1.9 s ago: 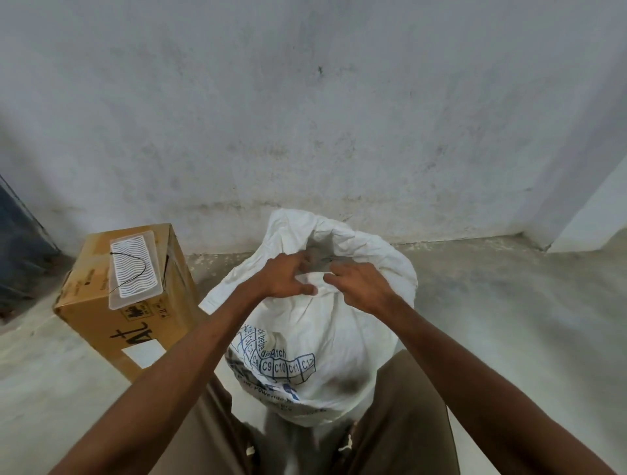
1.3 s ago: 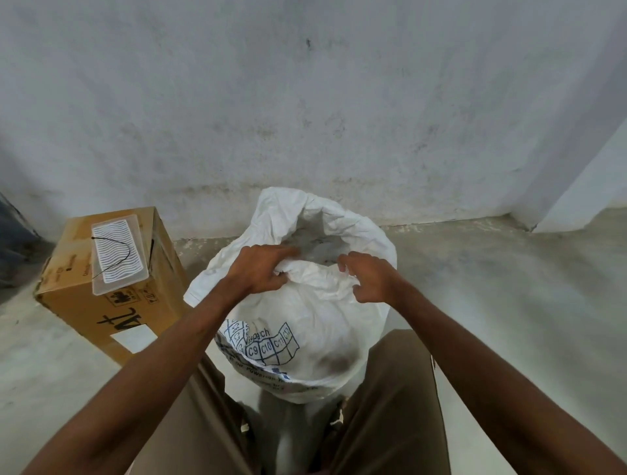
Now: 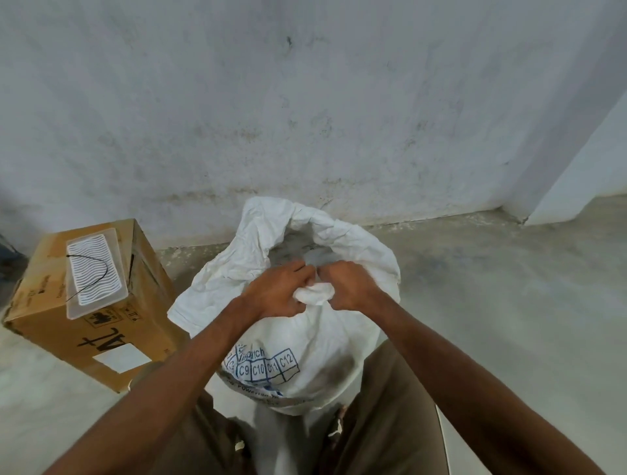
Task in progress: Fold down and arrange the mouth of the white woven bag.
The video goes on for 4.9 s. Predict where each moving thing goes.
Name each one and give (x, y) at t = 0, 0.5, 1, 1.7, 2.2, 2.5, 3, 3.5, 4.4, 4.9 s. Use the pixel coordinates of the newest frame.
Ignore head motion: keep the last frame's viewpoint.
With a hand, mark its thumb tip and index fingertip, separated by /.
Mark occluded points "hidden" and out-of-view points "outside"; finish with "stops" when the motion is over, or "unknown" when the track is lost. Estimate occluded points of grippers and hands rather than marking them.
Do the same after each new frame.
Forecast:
left hand: (303, 303)/(307, 284) (279, 303)/(285, 294) (264, 336)/(261, 313) (263, 333)/(267, 314) (247, 324)/(247, 322) (223, 314)/(238, 303) (229, 295)/(228, 318) (230, 311)/(232, 309) (223, 280)/(224, 302) (224, 295)/(241, 301)
right hand: (330, 301)/(323, 282) (307, 320)/(309, 282) (327, 328)/(309, 312) (286, 322)/(287, 314) (305, 332)/(288, 324) (259, 336)/(272, 308) (261, 334)/(262, 316) (263, 340)/(257, 317) (238, 336)/(242, 322) (237, 279)/(245, 296)

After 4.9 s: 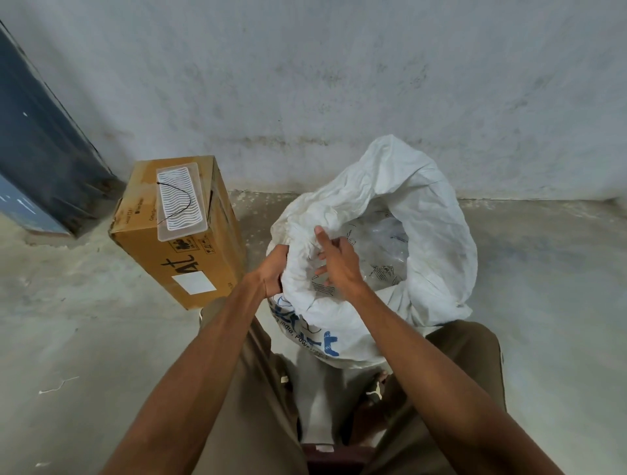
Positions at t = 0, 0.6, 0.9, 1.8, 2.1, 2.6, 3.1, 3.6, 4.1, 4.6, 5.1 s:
white woven bag: (372, 255) (373, 257) (371, 263) (366, 262) (367, 266) (367, 249) (369, 248) (368, 253) (363, 259) (364, 265) (359, 263)
left hand: (297, 244)/(312, 253) (287, 233)/(296, 243) (286, 236)/(297, 244) (304, 257)/(306, 248) (313, 252)/(302, 232) (303, 227)/(304, 225) (342, 218)/(328, 197) (317, 212)/(313, 195) (351, 211)/(341, 210) (355, 216)/(350, 192) (355, 217)/(350, 187)
right hand: (316, 231)/(320, 250) (306, 220)/(310, 237) (314, 249)/(305, 211) (327, 244)/(304, 220) (324, 229)/(321, 219) (339, 212)/(326, 188) (345, 224)/(340, 209) (354, 214)/(355, 200) (365, 216)/(359, 191) (365, 226)/(374, 212) (392, 225)/(397, 215)

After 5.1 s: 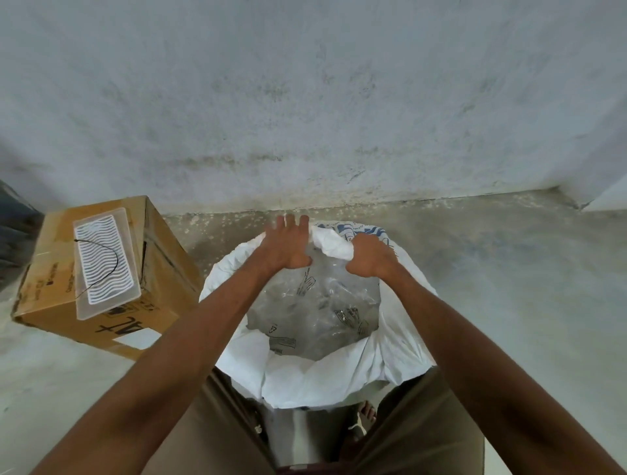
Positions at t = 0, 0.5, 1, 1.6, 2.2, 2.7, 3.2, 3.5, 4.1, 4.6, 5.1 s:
white woven bag: (319, 315) (315, 322) (315, 331) (312, 323) (304, 314) (300, 319) (304, 313) (304, 312) (302, 312) (296, 313) (304, 306)
left hand: (310, 263)/(301, 228) (334, 260)/(332, 246) (338, 257)/(347, 227) (353, 266)/(364, 230) (350, 267)/(372, 234) (365, 271)/(363, 261) (365, 269)/(371, 261) (365, 277)/(388, 249) (373, 277)/(380, 264) (375, 275)/(379, 267) (397, 371)/(386, 291)
right hand: (351, 270)/(355, 257) (354, 274)/(357, 242) (356, 267)/(360, 253) (360, 276)/(361, 260) (360, 294)/(368, 278) (370, 291)/(389, 277) (363, 289)/(388, 269) (382, 295)/(389, 288) (381, 301)/(399, 293) (377, 297)/(408, 288) (399, 283)/(390, 274)

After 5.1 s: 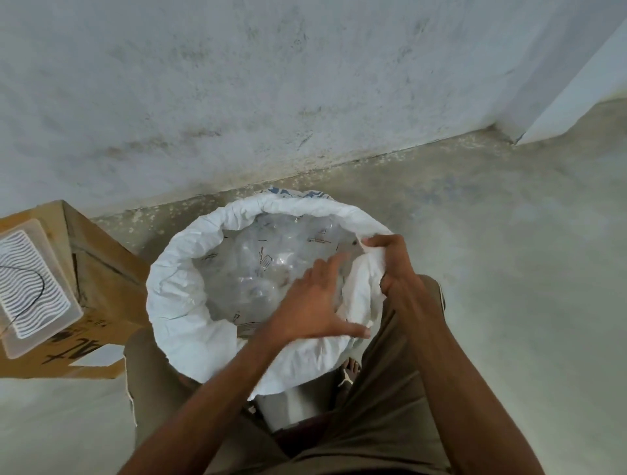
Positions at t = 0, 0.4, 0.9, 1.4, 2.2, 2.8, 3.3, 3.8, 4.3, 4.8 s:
white woven bag: (268, 290) (274, 284) (277, 285) (280, 291) (293, 323) (289, 326) (288, 329) (288, 327) (287, 317) (284, 310)
left hand: (370, 334)/(349, 258) (329, 295)/(332, 276) (357, 327)/(347, 278) (311, 303)/(323, 302) (331, 358)/(330, 343) (318, 365)/(323, 340) (284, 358)/(296, 357) (277, 380)/(287, 332) (263, 379)/(267, 375) (249, 390)/(263, 346)
right hand: (361, 247)/(352, 239) (344, 258)/(385, 265) (353, 275)/(350, 273) (348, 284)/(350, 280) (364, 299)/(364, 303) (358, 340)/(349, 326) (330, 375)/(320, 320) (330, 356)/(327, 345) (302, 391)/(299, 348) (303, 361)/(294, 352)

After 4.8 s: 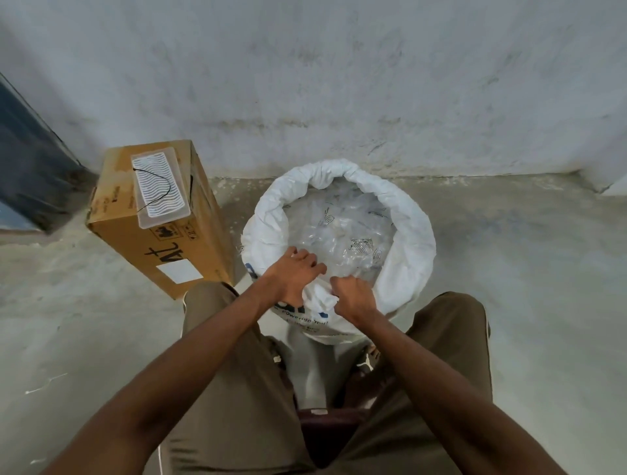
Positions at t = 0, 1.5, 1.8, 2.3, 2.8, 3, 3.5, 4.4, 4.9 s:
white woven bag: (338, 251) (342, 244) (340, 240) (343, 242) (338, 238) (343, 239) (347, 245) (347, 250) (344, 251)
left hand: (295, 303)/(314, 275) (252, 246)/(266, 244) (256, 213)/(242, 224) (252, 221)/(258, 226) (267, 199)/(241, 198) (256, 212)/(254, 210) (286, 186)/(277, 187) (326, 171)/(317, 172) (330, 167)/(326, 179)
right hand: (343, 298)/(337, 290) (272, 288)/(290, 266) (280, 279)/(285, 270) (270, 279)/(288, 283) (269, 257)/(263, 244) (289, 233)/(281, 229) (309, 191)/(312, 183) (338, 174)/(343, 183) (356, 172)/(365, 176)

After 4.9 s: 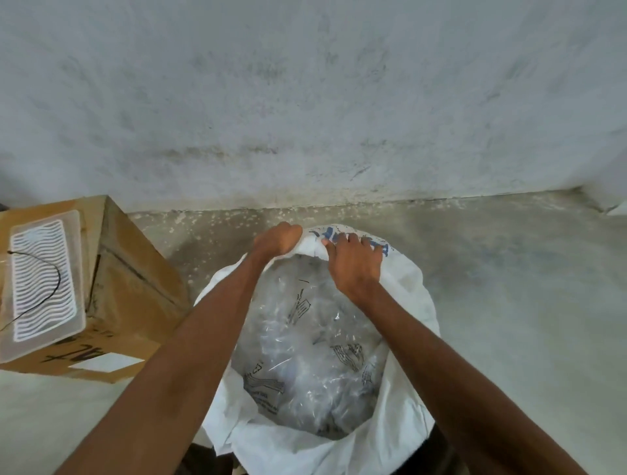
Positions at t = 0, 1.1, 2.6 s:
left hand: (296, 231)/(292, 244) (366, 248)/(364, 240) (242, 317)/(244, 280)
right hand: (330, 242)/(343, 242) (379, 226)/(375, 246) (407, 338)/(410, 305)

